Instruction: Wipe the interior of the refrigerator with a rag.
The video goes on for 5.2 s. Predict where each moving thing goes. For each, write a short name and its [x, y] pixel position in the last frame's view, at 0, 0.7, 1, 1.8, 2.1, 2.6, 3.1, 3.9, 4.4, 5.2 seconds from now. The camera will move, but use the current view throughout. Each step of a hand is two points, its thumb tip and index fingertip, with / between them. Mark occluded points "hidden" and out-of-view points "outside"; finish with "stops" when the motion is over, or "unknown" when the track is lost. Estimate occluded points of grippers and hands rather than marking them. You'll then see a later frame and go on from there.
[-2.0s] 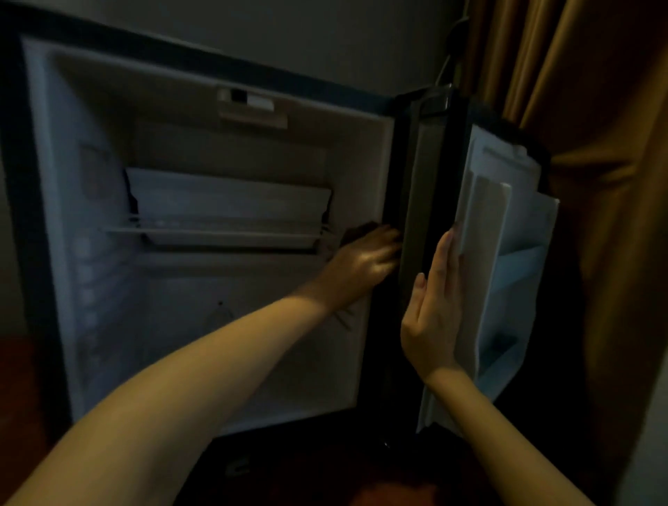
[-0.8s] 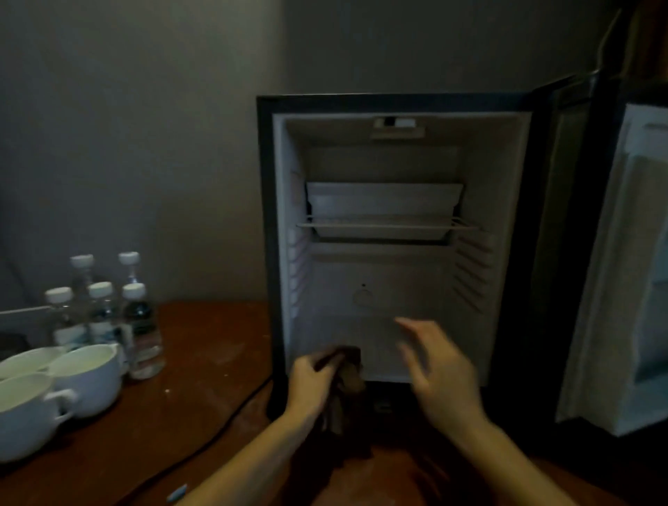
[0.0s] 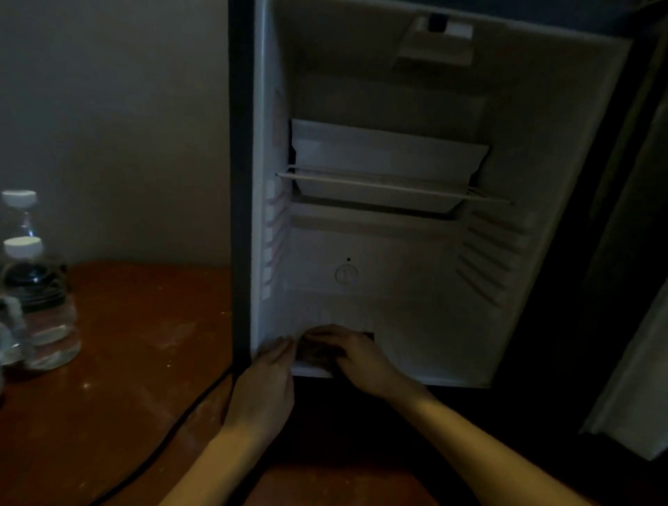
dark brown rag: [324, 351] [331, 336] [305, 325] [325, 334] [301, 322] [335, 314] [345, 319] [321, 319] [368, 328] [306, 324]
left hand: [288, 356]/[297, 321] [278, 363]/[284, 313] [282, 368]/[270, 308] [277, 372]/[272, 309] [277, 375]/[269, 308] [278, 372]/[289, 323] [278, 369]/[268, 305] [276, 365]/[291, 325] [288, 350]/[298, 322] [290, 418]/[281, 375]
right hand: [338, 354]/[309, 335] [345, 336]/[315, 323] [316, 332]/[287, 322] [341, 336]/[309, 327] [310, 328]/[280, 316] [335, 320]/[323, 306] [345, 329]/[327, 312] [342, 330]/[314, 310] [364, 321]/[354, 301] [298, 322]/[293, 312]

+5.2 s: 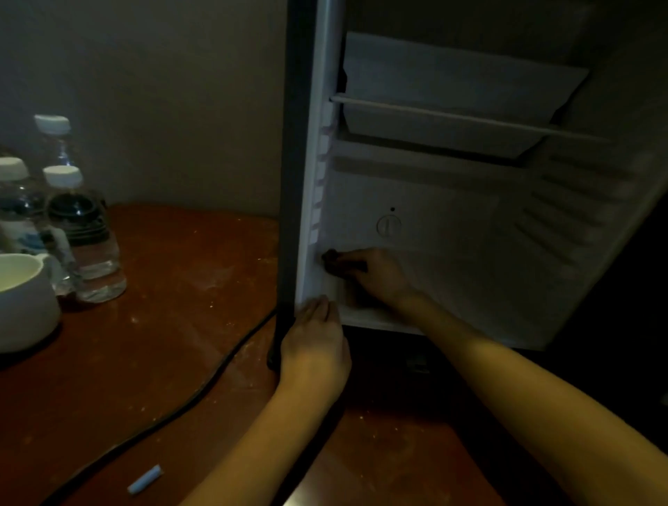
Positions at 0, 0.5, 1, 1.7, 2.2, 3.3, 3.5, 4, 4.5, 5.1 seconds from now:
dark brown rag: [347, 273] [343, 292] [348, 309] [356, 326] [341, 300] [341, 258] [332, 300] [336, 260] [342, 254] [350, 268]
left hand: [332, 363]/[324, 323] [329, 338]/[329, 320] [329, 349]/[334, 339] [324, 325]/[324, 323] [325, 330]/[331, 330] [318, 319]/[322, 338] [323, 318]/[327, 336] [321, 315]/[327, 329] [325, 319]/[330, 329] [325, 327]/[328, 332]
right hand: [339, 272]/[333, 261] [338, 300]/[319, 288] [347, 305]/[317, 290] [365, 314]/[326, 310] [350, 290]/[321, 286] [336, 243]/[331, 236] [339, 296]/[315, 294] [341, 254]/[332, 249] [339, 245]/[338, 245] [353, 257]/[341, 257]

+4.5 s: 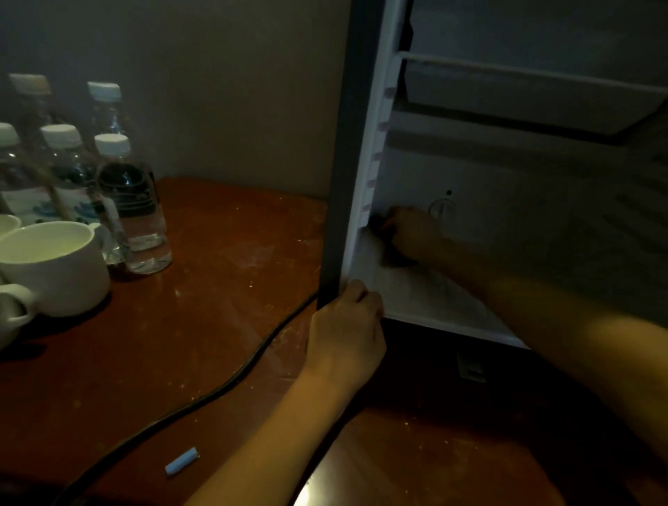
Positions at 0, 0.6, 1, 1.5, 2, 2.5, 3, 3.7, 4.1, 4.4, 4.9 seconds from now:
dark brown rag: [388, 240] [397, 256] [408, 316] [406, 284] [401, 264] [412, 240] [439, 303] [424, 273] [437, 326] [447, 298] [442, 309]
left hand: [371, 311]/[375, 321] [369, 319]/[372, 324] [369, 314]/[373, 319] [369, 304]/[389, 282] [365, 319]/[384, 299] [367, 330]/[388, 289] [383, 304]/[399, 260] [378, 313]/[395, 273] [383, 309]/[396, 261] [412, 301]/[419, 278] [387, 299]/[397, 290]
right hand: [385, 230]/[384, 229] [401, 243]/[387, 243] [422, 308]/[383, 301] [423, 282]/[390, 270] [417, 257]/[390, 248] [421, 233]/[404, 231] [446, 283]/[413, 278] [433, 261]/[409, 255] [464, 330]/[423, 318] [460, 290]/[424, 278] [466, 305]/[423, 292]

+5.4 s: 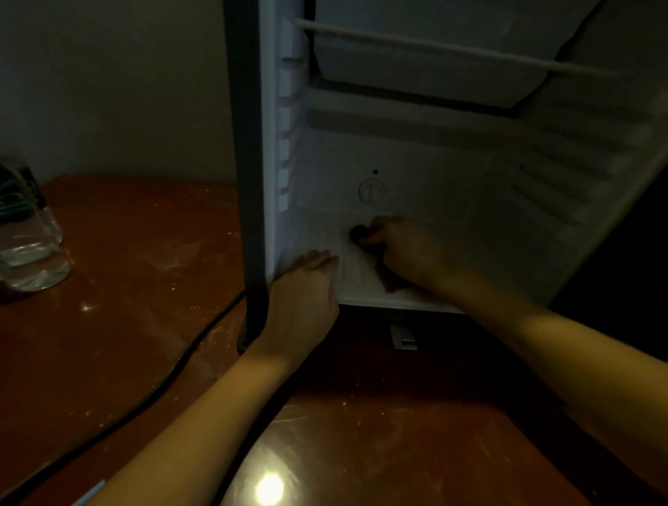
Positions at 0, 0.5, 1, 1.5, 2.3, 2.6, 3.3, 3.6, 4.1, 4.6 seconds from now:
dark brown rag: [375, 251] [394, 249] [389, 242] [388, 292] [374, 243] [371, 291] [420, 279] [399, 240] [404, 247] [413, 298]
left hand: [317, 277]/[330, 255] [332, 287]/[345, 267] [341, 291]/[355, 275] [343, 285]/[333, 259] [341, 285]/[327, 256] [341, 285]/[314, 253] [370, 300]/[381, 259] [370, 304]/[381, 280] [371, 306]/[383, 278] [400, 327]/[394, 250]
right hand: [380, 241]/[363, 234] [400, 236]/[381, 231] [392, 230]/[378, 228] [409, 283]/[362, 282] [371, 230]/[370, 227] [396, 288]/[349, 284] [437, 270]/[399, 261] [410, 236]/[382, 222] [409, 243]/[383, 233] [425, 299]/[385, 281]

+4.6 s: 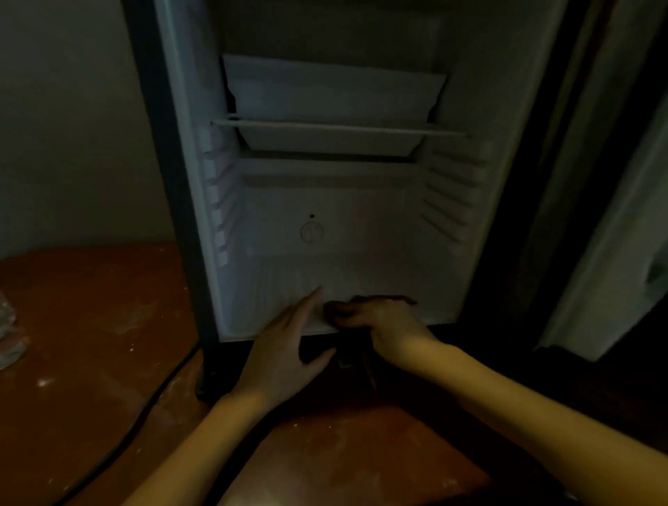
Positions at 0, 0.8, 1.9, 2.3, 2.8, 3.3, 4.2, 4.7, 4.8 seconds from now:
dark brown rag: [352, 321] [330, 296] [407, 293] [408, 268] [423, 304] [384, 260] [399, 299] [387, 257] [394, 270]
left hand: [339, 348]/[323, 283] [341, 299]/[323, 263] [401, 290]/[412, 284] [415, 263]/[409, 259] [418, 313]/[439, 304] [384, 263]/[388, 256] [392, 304]/[406, 293] [394, 260]/[385, 259] [395, 274]/[398, 268]
right hand: [362, 321]/[326, 310] [411, 289]/[402, 279] [434, 329]/[423, 321] [430, 339]/[424, 333] [422, 327]/[418, 314] [420, 345]/[404, 306] [429, 339]/[411, 314] stops

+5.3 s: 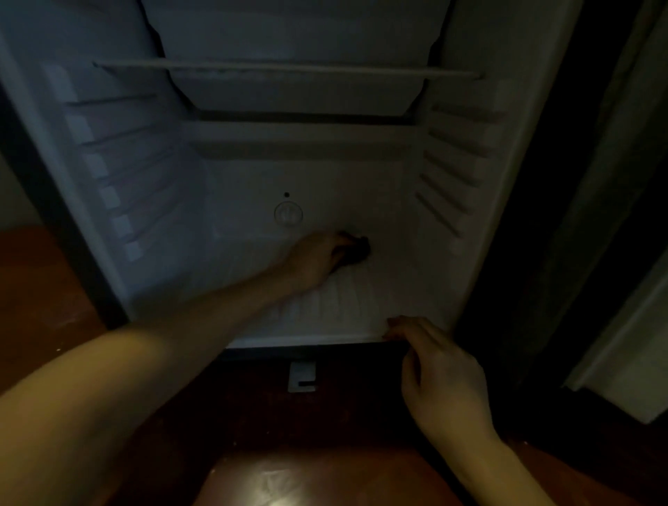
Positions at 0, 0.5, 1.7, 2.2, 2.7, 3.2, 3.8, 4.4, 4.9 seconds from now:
dark brown rag: [353, 250] [340, 322] [204, 328] [379, 267] [275, 244] [243, 326] [262, 313] [258, 288] [292, 251]
left hand: [352, 251]/[359, 243] [323, 326]/[348, 305] [192, 300]/[193, 265] [227, 291]/[213, 265] [224, 295]/[207, 276] [197, 288]/[182, 246] [223, 279]/[203, 253] [220, 292]/[214, 262] [223, 310]/[220, 305]
right hand: [410, 358]/[384, 334] [412, 354]/[384, 333] [210, 344]/[195, 301] [392, 279]/[390, 266] [280, 246]/[277, 240] [235, 332]/[218, 337] [275, 306]/[234, 293] [291, 289]/[257, 274] [315, 260]/[293, 241]

